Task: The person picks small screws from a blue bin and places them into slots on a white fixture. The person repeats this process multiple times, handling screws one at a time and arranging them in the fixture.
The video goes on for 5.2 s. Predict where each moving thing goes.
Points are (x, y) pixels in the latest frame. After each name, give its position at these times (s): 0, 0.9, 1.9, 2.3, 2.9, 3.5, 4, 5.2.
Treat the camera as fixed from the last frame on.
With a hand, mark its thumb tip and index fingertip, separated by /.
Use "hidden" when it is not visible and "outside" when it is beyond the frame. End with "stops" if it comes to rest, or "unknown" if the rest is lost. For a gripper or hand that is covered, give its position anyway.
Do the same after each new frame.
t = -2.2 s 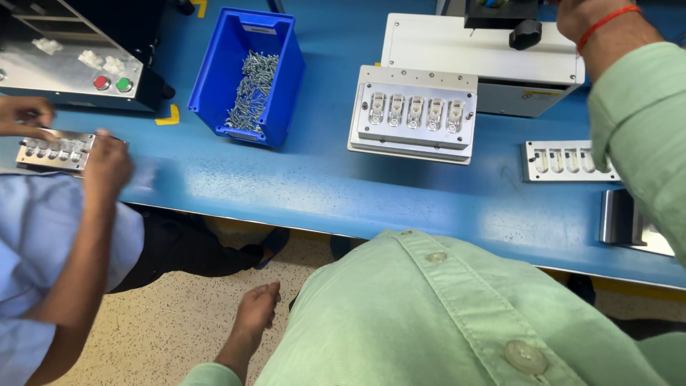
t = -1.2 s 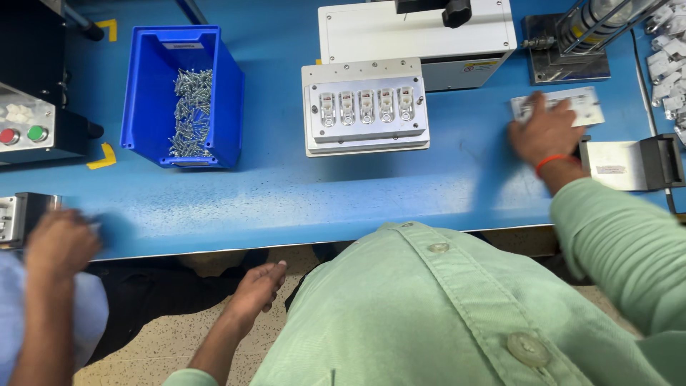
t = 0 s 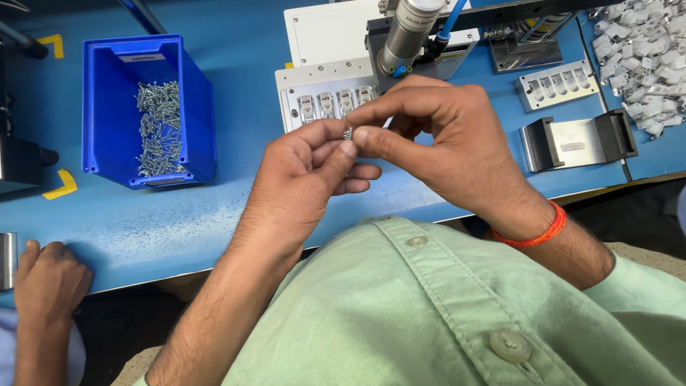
handful of small silver screws: (348, 135) (324, 119) (341, 139) (345, 137) (339, 139) (323, 150) (319, 155) (340, 192)
left hand: (352, 142)/(368, 129) (334, 124)/(337, 117) (346, 147)/(338, 134) (341, 142)/(352, 129) (340, 146)/(347, 123) (332, 150)/(356, 120) (309, 122)/(337, 117) (337, 179)/(346, 157)
right hand: (363, 137)/(355, 117) (375, 104)/(363, 112) (377, 125)/(365, 142) (365, 130)/(359, 131) (369, 126)/(352, 139) (418, 99)/(400, 110) (378, 95)/(346, 75) (442, 81)/(448, 74)

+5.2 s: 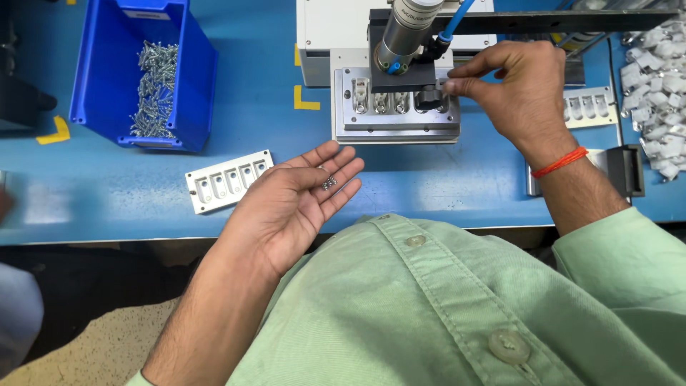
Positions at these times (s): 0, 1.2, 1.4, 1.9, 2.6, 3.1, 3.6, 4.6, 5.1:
handful of small silver screws: (329, 182) (406, 121) (395, 120) (354, 143) (330, 143) (308, 151) (339, 124) (296, 124) (321, 130)
left hand: (326, 168)/(340, 148) (424, 125)/(443, 95) (413, 122)/(425, 98) (368, 148)/(362, 133) (342, 146)/(341, 131) (311, 151)/(313, 136) (347, 130)/(348, 101) (297, 131)/(306, 110) (320, 135)/(326, 124)
right hand: (452, 83)/(459, 76) (443, 124)/(444, 106) (481, 77)/(487, 63) (453, 89)/(457, 74) (405, 90)/(408, 77) (382, 89)/(383, 76) (356, 134)/(353, 117) (349, 97)/(347, 77) (330, 139)/(323, 118)

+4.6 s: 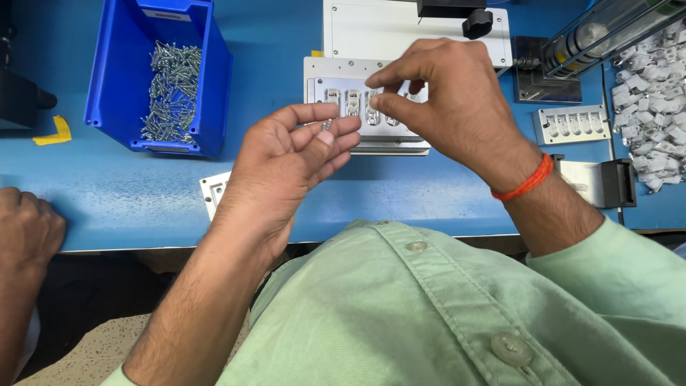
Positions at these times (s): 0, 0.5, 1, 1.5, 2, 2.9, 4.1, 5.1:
handful of small silver screws: (327, 125) (354, 133) (343, 105) (384, 116) (325, 148) hidden hidden hidden
left hand: (330, 133)/(336, 112) (352, 137)/(354, 127) (343, 102)/(336, 91) (378, 111)/(372, 83) (317, 151)/(305, 132) (308, 123)/(302, 109) (298, 160)/(302, 148) (302, 165)/(307, 154)
right hand: (377, 102)/(376, 82) (365, 142)/(359, 121) (365, 115)/(360, 108) (376, 68)/(368, 76) (360, 99)/(361, 86) (344, 91)/(344, 79) (345, 79)/(344, 76) (371, 142)/(369, 40)

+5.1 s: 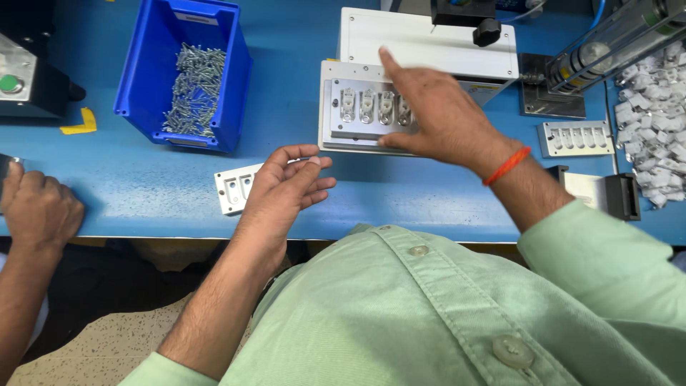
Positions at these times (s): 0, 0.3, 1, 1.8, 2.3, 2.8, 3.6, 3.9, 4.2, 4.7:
metal five-slot fixture loaded with white parts: (384, 110) (375, 106) (369, 95) (368, 106) (364, 101) (360, 104) (303, 97) (182, 55) (135, 57) outside
empty white five-slot plate: (247, 188) (247, 188) (247, 188) (247, 188) (247, 188) (247, 188) (247, 188) (247, 188) (247, 188) (233, 181)
left hand: (315, 163)/(319, 153) (268, 198)/(269, 191) (236, 366)/(240, 363) (229, 318)/(232, 315) (235, 328)/(238, 325) (235, 332)/(238, 329) (227, 313)/(229, 309) (237, 319)/(240, 315) (240, 348)/(242, 345) (225, 347)/(228, 342)
right hand: (381, 145)/(384, 47) (380, 142)/(368, 55) (383, 130)/(378, 47) (381, 140)/(376, 60) (382, 137)/(374, 48) (386, 134)/(383, 52) (364, 127)/(361, 20) (228, 83)/(218, 31) (185, 73)/(177, 23) (238, 186)/(224, 165)

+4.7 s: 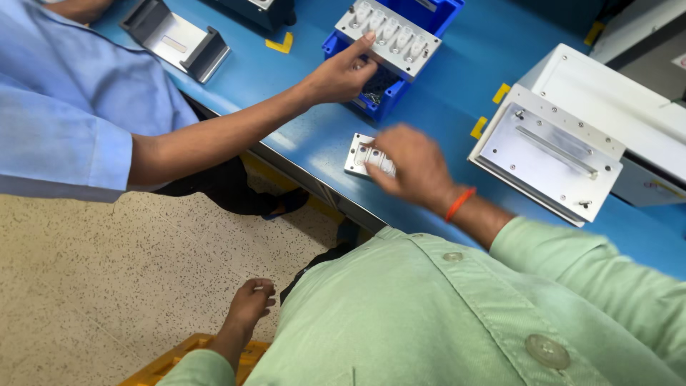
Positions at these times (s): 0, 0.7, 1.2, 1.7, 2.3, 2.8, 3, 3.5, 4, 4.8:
empty white five-slot plate: (384, 161) (470, 198) (609, 245) (670, 257) stops
left hand: (270, 287)/(272, 285) (289, 262)/(291, 261) (303, 259)/(304, 258) (358, 176)/(350, 183) (371, 88)/(375, 73) (372, 52)/(372, 52) (371, 46)/(373, 48) (393, 45)/(390, 43) (386, 58)/(387, 55) (382, 49)/(386, 40)
right hand: (370, 167)/(370, 144) (470, 227)/(466, 203) (605, 270)/(606, 247) (581, 267)/(615, 250) (490, 275)/(547, 245) (492, 276)/(550, 246) (491, 276)/(549, 245) (489, 275)/(547, 245) stops

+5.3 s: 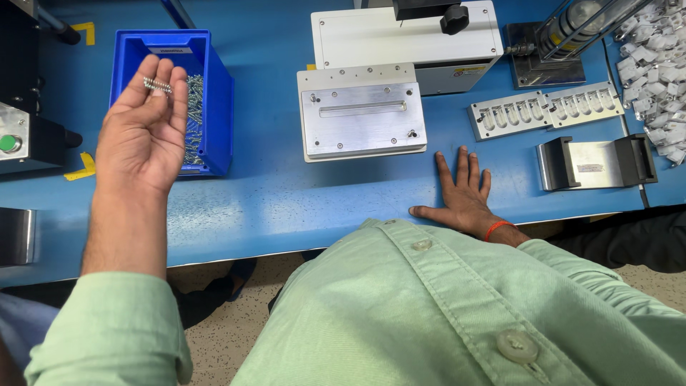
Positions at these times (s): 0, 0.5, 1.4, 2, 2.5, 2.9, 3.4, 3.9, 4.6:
handful of small silver screws: (156, 86) (168, 72) (163, 47) (164, 70) hidden hidden hidden hidden hidden
left hand: (160, 88)/(157, 59) (182, 71)/(172, 45) (188, 48)/(176, 27) (147, 53)/(168, 41) (108, 82)/(123, 89) (192, 132)/(185, 126) (193, 133)/(197, 124) (161, 105)/(163, 107) (258, 227)/(251, 256)

